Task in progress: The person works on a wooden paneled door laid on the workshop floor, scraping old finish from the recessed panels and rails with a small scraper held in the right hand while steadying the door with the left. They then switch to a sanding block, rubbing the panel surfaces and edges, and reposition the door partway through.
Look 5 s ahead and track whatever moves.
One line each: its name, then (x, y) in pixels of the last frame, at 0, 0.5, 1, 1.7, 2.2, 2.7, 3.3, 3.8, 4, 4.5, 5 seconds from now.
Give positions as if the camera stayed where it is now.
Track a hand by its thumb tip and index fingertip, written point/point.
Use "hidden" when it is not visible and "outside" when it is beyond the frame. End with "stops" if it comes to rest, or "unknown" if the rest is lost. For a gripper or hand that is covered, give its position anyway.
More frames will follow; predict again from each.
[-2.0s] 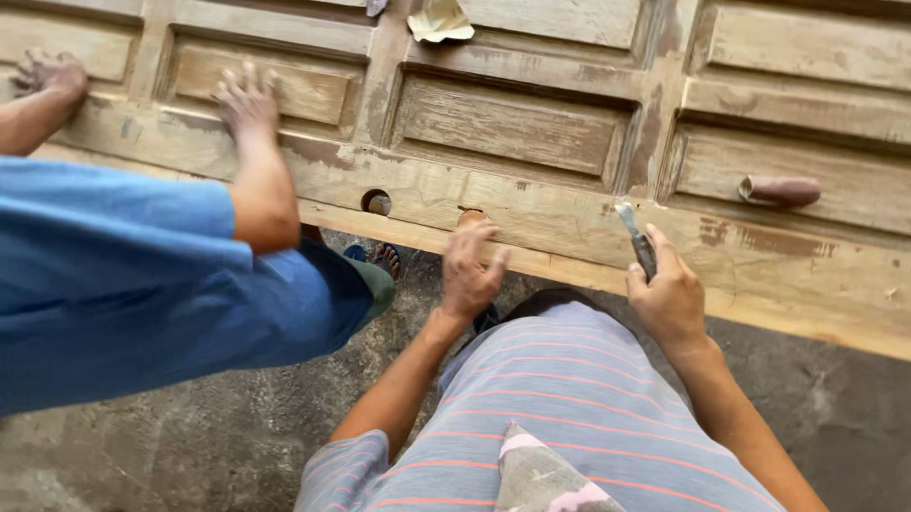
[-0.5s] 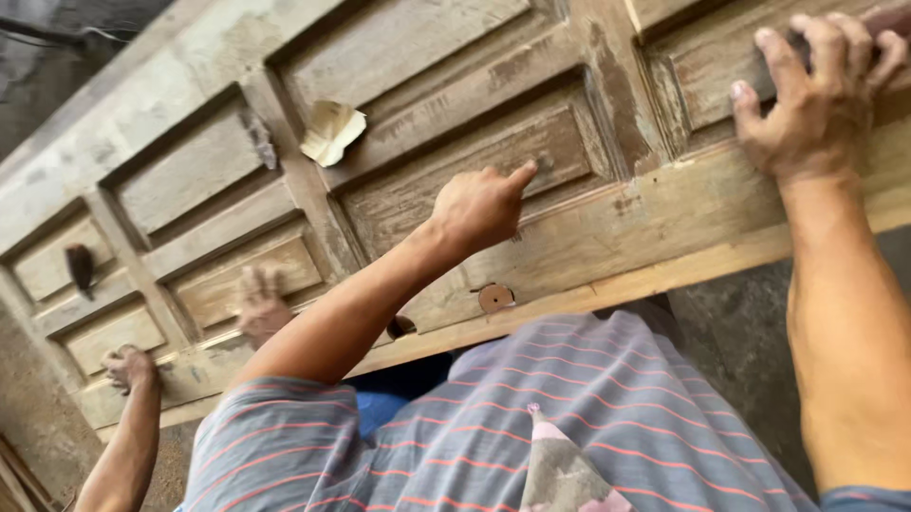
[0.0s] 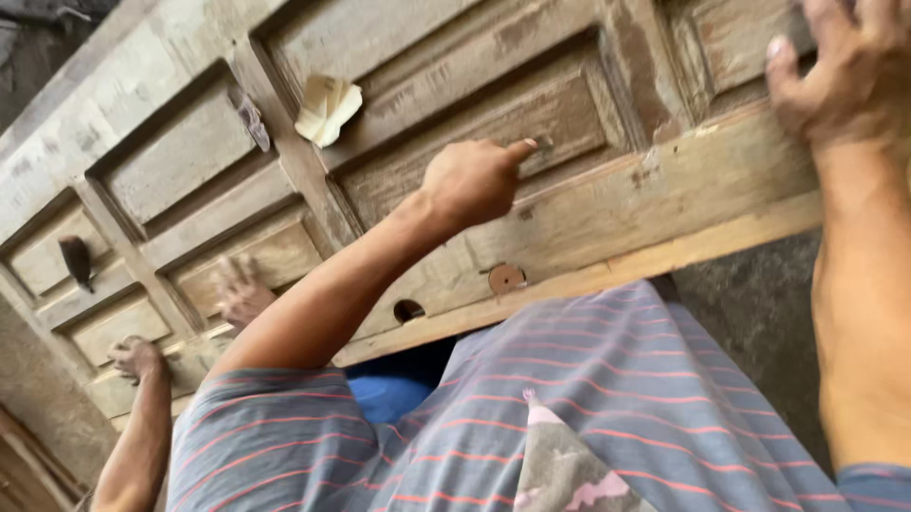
small metal scraper with dark handle: (527, 152) (564, 133) (527, 159) (548, 153) (534, 156) (588, 142) (590, 146) (547, 163) (584, 148) (604, 102) (621, 154)
left hand: (523, 163)/(548, 138) (523, 168)/(550, 136) (521, 181)/(548, 147) (520, 179)/(546, 154) (527, 184)/(553, 146) (540, 174)/(573, 143) (542, 178)/(579, 146) (536, 194)/(566, 154) (544, 172)/(579, 140) (618, 132)/(611, 65) (647, 175)/(609, 137)

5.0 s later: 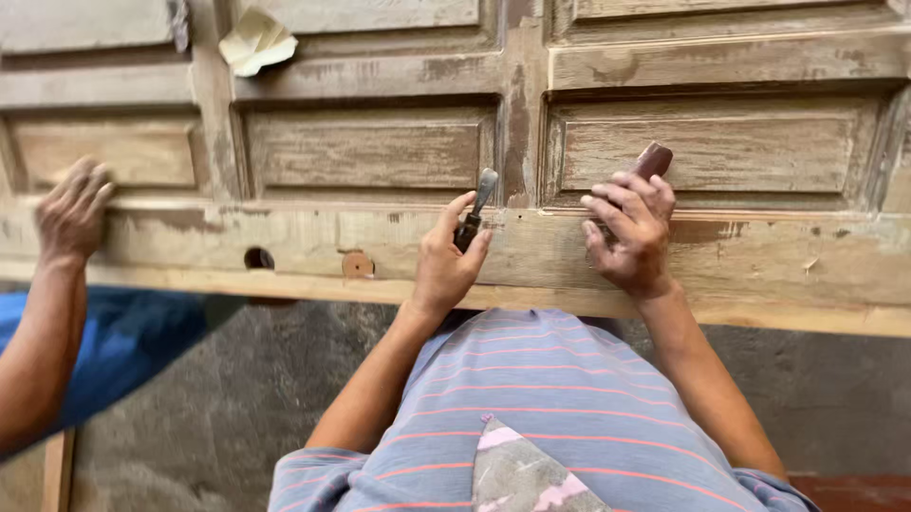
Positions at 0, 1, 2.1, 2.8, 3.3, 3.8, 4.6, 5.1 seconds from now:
small metal scraper with dark handle: (475, 210) (440, 254) (474, 186) (370, 138) (387, 137) (349, 132) (370, 128) (316, 137)
left hand: (487, 235)/(473, 194) (442, 277)/(424, 240) (485, 241)/(457, 211) (322, 199)/(284, 204) stops
right hand: (588, 223)/(586, 202) (474, 280)/(453, 249) (486, 189)/(481, 144) (394, 135)/(401, 133) (391, 128)/(378, 127) (376, 126)/(371, 125) (370, 118)/(363, 125) (344, 132)/(335, 129)

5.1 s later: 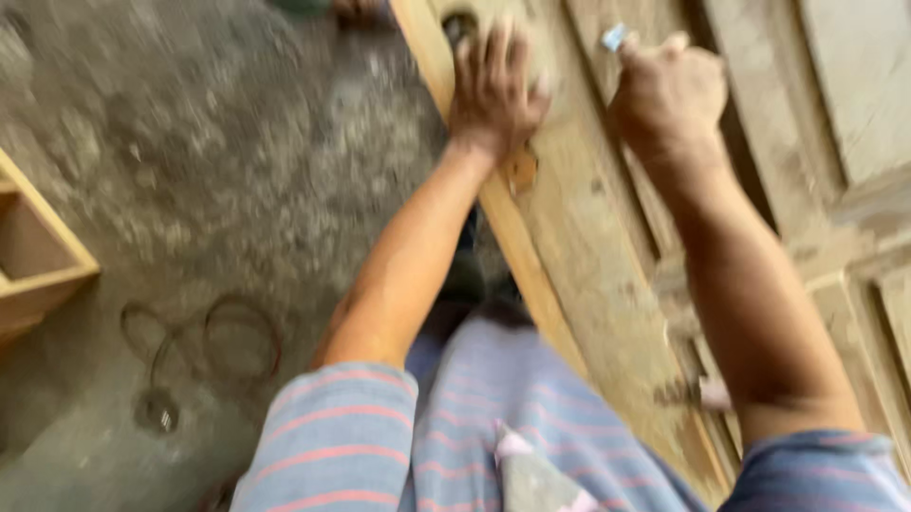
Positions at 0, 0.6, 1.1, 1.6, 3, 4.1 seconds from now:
small metal scraper with dark handle: (622, 44) (623, 22) (638, 16) outside outside (637, 5)
right hand: (645, 82)/(638, 63) (656, 51)/(642, 52) (663, 16)/(648, 20) (661, 5)/outside outside (659, 9)/(640, 1)

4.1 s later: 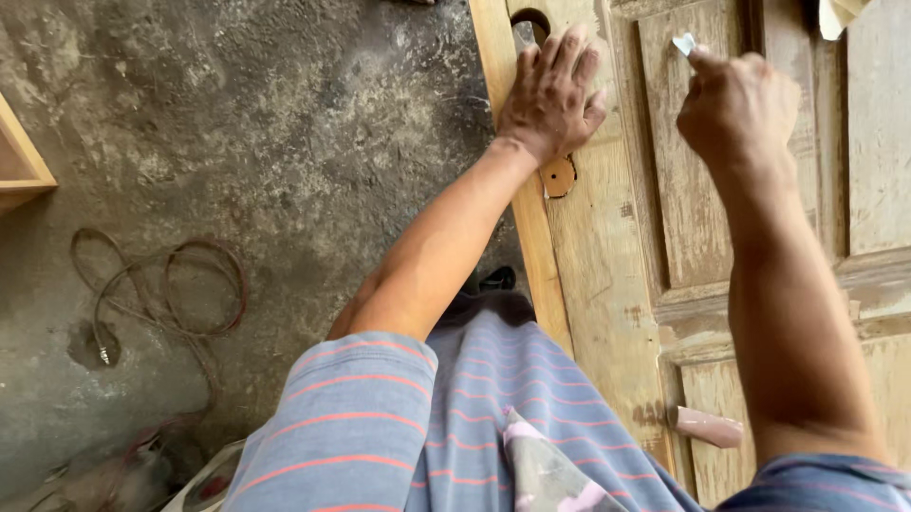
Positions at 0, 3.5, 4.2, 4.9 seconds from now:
small metal scraper with dark handle: (692, 51) (689, 258) (768, 420) (768, 420)
curled reddish-brown sandpaper: (709, 427) (709, 427) (710, 462) outside
left hand: (600, 93)/(586, 53) (587, 88)/(586, 37) (591, 302)/(585, 297) (626, 397)/(663, 382)
right hand: (712, 61)/(695, 48) (682, 261)/(687, 242) (657, 416)/(699, 398) (658, 389)/(699, 371)

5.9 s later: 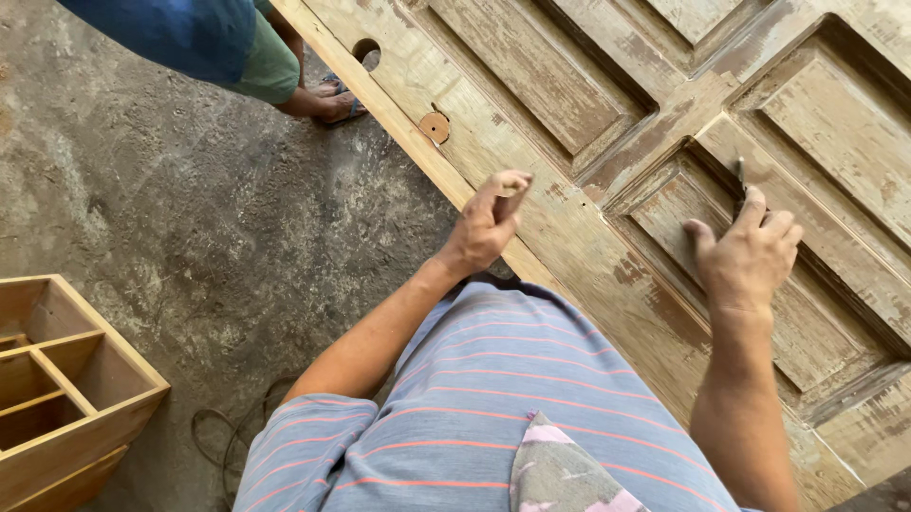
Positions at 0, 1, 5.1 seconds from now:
small metal scraper with dark handle: (742, 192) (728, 9) hidden
curled reddish-brown sandpaper: (510, 203) hidden (714, 337)
left hand: (515, 214)/(525, 190) (531, 74)/(537, 44) unknown
right hand: (694, 222)/(751, 201) (719, 54)/(747, 2) (711, 350)/(712, 344)

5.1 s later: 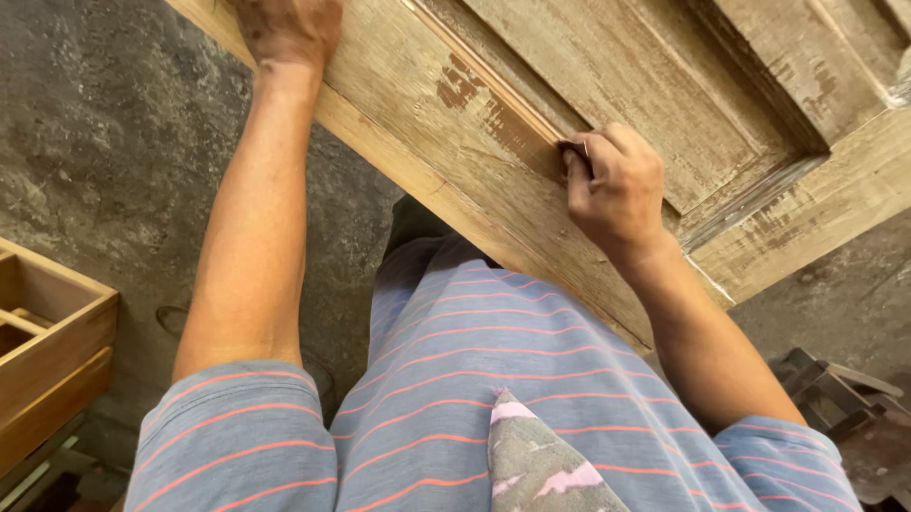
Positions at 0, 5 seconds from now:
curled reddish-brown sandpaper: (572, 149) outside
right hand: (588, 167)/(589, 159) outside

